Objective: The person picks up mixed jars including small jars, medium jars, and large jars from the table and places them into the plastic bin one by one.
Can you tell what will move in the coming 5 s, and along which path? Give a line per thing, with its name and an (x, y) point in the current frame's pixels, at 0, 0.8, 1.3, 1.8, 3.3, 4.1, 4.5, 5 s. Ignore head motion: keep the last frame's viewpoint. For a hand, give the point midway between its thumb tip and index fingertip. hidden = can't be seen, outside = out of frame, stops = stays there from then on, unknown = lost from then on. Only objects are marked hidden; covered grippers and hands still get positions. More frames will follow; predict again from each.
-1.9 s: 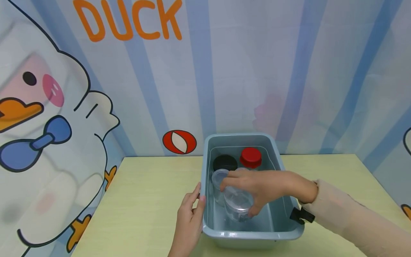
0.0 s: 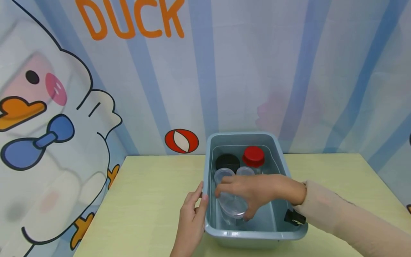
wide clear plastic jar: (233, 207) (232, 210) (231, 210) (231, 211) (230, 214) stops
right hand: (228, 203) (227, 206) (226, 207) (226, 208) (226, 212) stops

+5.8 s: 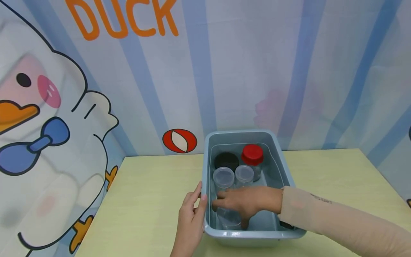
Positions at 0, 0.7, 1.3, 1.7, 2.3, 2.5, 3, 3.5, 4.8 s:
right hand: (225, 214) (223, 214) (223, 213) (224, 213) (227, 214) (228, 214) (230, 216) (227, 214) (226, 194)

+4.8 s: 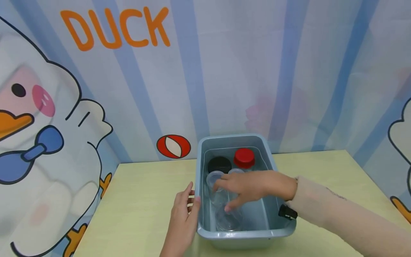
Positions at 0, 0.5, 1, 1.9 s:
left hand: (198, 183) (199, 178) (198, 173) (190, 171)
right hand: (219, 197) (224, 186) (230, 173) (258, 157)

